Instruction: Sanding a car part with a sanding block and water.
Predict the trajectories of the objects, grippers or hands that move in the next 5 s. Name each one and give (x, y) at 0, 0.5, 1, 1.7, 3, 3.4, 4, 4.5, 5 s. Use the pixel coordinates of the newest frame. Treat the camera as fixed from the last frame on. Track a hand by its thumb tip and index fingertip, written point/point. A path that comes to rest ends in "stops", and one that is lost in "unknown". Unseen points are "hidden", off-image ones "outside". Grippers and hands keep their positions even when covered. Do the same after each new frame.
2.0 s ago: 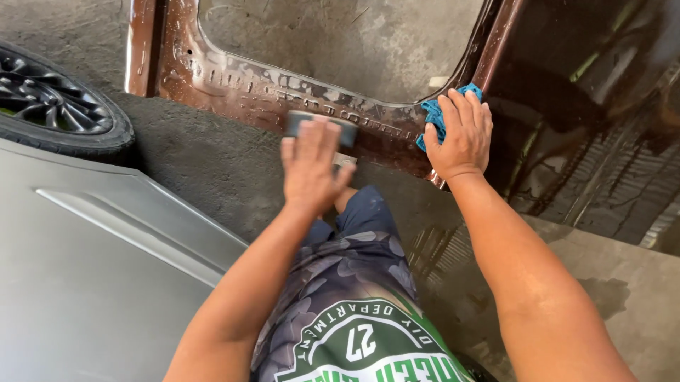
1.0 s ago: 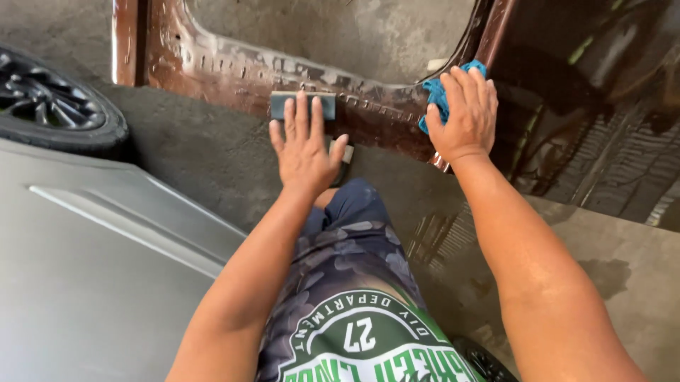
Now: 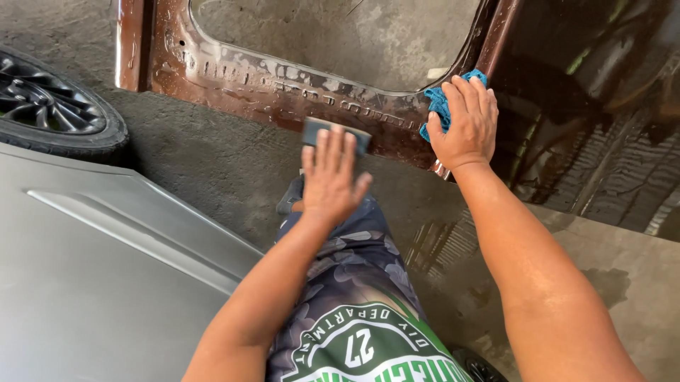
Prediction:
dark gray sanding block: (336, 136) (361, 137) (350, 126) (358, 146) (340, 123) (299, 118) (298, 115) (295, 118) (311, 131)
left hand: (367, 174)/(345, 133) (384, 183)/(374, 137) (380, 165)/(363, 121) (371, 189)/(370, 146) (368, 172)/(353, 116) (332, 162)/(310, 109) (336, 161)/(309, 105) (329, 164)/(319, 111) (335, 174)/(335, 126)

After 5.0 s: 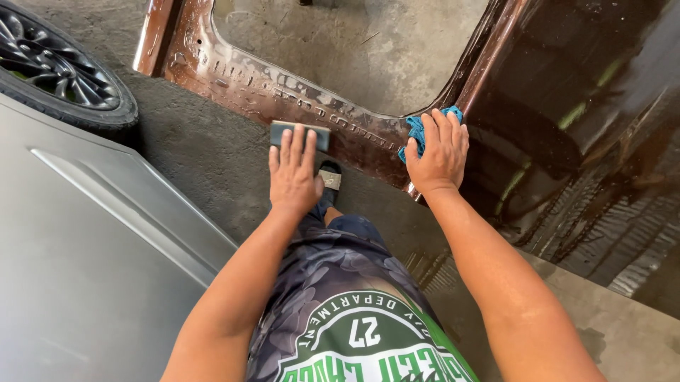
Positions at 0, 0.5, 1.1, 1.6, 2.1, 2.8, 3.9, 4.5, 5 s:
dark gray sanding block: (300, 136) (281, 119) (251, 102) (239, 95) (191, 74) (216, 86) (325, 109) (374, 117) (374, 124)
blue cloth rag: (424, 129) (425, 130) (425, 131) (381, 125) (256, 80) (358, 143) (376, 146) (396, 152) (394, 152)
left hand: (316, 179)/(321, 135) (312, 161)/(288, 108) (283, 155)/(266, 95) (237, 127)/(255, 96) (186, 95)/(202, 68) (211, 106)/(213, 77) (324, 119)/(325, 98) (366, 120)/(382, 109) (370, 128)/(386, 115)
right hand: (411, 141)/(424, 117) (412, 142)/(426, 117) (418, 142)/(426, 116) (374, 134)/(380, 113) (250, 103)/(242, 81) (359, 161)/(357, 142) (371, 165)/(371, 144) (385, 172)/(393, 148) (383, 173)/(392, 148)

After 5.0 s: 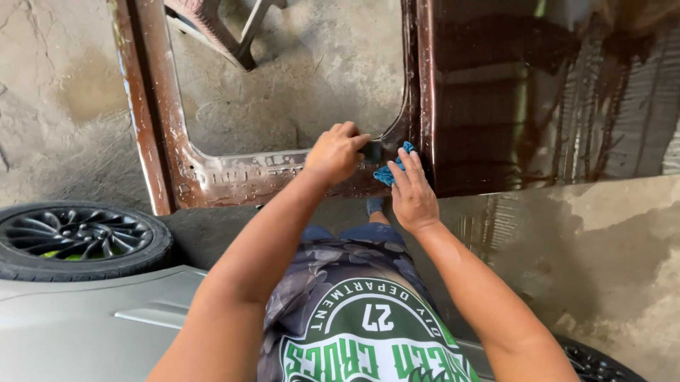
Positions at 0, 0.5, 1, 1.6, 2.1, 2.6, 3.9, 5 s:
dark gray sanding block: (363, 152) (232, 172) (294, 191) (273, 183) (266, 185) (250, 193) (286, 188) (275, 191)
blue cloth rag: (393, 166) (278, 157) (355, 165) stops
left hand: (363, 157)/(369, 139) (234, 178)/(227, 160) (293, 196)/(288, 179) (276, 186)/(269, 172) (268, 189)/(259, 174) (253, 194)/(242, 189) (286, 209)/(285, 192) (274, 213)/(284, 195)
right hand: (394, 187)/(389, 164) (284, 178)/(267, 163) (363, 176)/(349, 161) (366, 175)/(356, 154) stops

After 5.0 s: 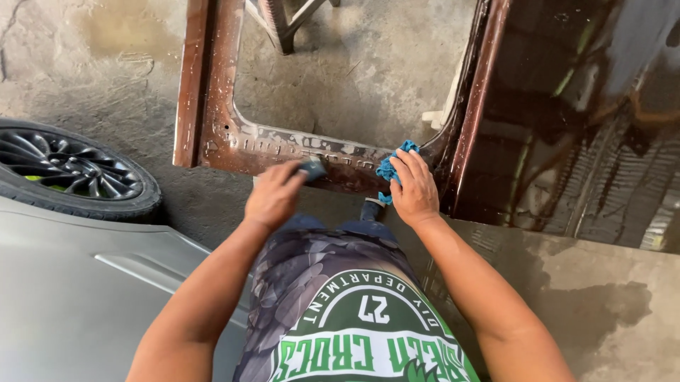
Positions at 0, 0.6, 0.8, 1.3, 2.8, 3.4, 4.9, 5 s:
dark gray sanding block: (306, 172) (300, 169) (328, 174) (302, 165) (376, 182) (393, 185) (365, 186) (382, 192)
blue cloth rag: (394, 166) (393, 164) (389, 162) (386, 166) (453, 160) stops
left hand: (299, 192)/(314, 177) (298, 189)/(299, 171) (319, 193)/(325, 177) (298, 185)/(301, 167) (360, 199)/(373, 184) (375, 204)/(390, 188) (370, 205)/(365, 189) (378, 214)/(379, 196)
right hand: (394, 180)/(393, 159) (394, 173)/(394, 155) (397, 160)/(395, 145) (428, 154)/(427, 144) (450, 176)/(447, 158) (450, 176)/(448, 157) (429, 181)/(437, 160) (434, 180)/(442, 160)

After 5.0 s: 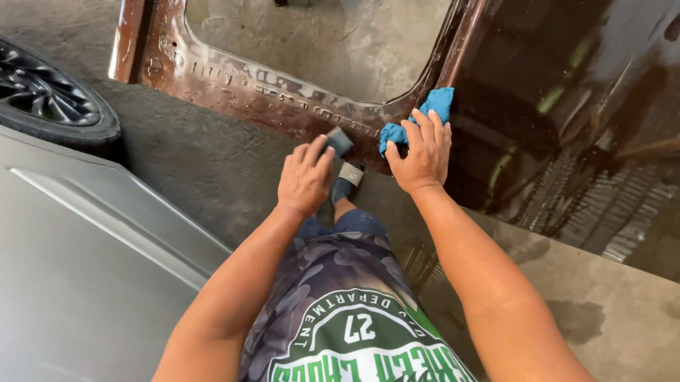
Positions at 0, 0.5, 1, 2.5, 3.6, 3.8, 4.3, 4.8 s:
dark gray sanding block: (335, 144) (319, 137) (314, 132) (370, 158) (333, 135) (359, 152) (349, 140) (338, 141)
left hand: (328, 168)/(331, 149) (318, 158)/(326, 144) (342, 148)/(328, 134) (350, 178)/(359, 167) (331, 157)/(337, 136) (345, 176)/(357, 155) (338, 165)/(348, 145) (332, 167)/(340, 144)

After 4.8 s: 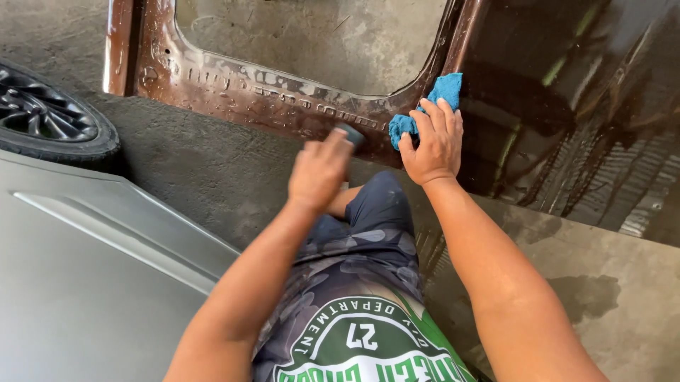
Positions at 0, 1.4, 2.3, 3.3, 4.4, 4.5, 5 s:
dark gray sanding block: (344, 139) (380, 156) (344, 138) (223, 108) (158, 67) (145, 59) (149, 11)
blue cloth rag: (427, 108) (427, 108) (426, 108) (299, 104) (263, 92) (264, 91) (264, 86)
left hand: (340, 167)/(346, 143) (362, 177)/(374, 157) (340, 166)/(346, 144) (226, 131)/(214, 109) (173, 99)/(173, 74) (158, 86)/(146, 59) (160, 39)/(152, 16)
right hand: (405, 135)/(412, 112) (405, 134)/(411, 112) (405, 135)/(411, 113) (290, 129)/(276, 108) (254, 113)/(246, 91) (252, 112)/(247, 92) (254, 109)/(246, 85)

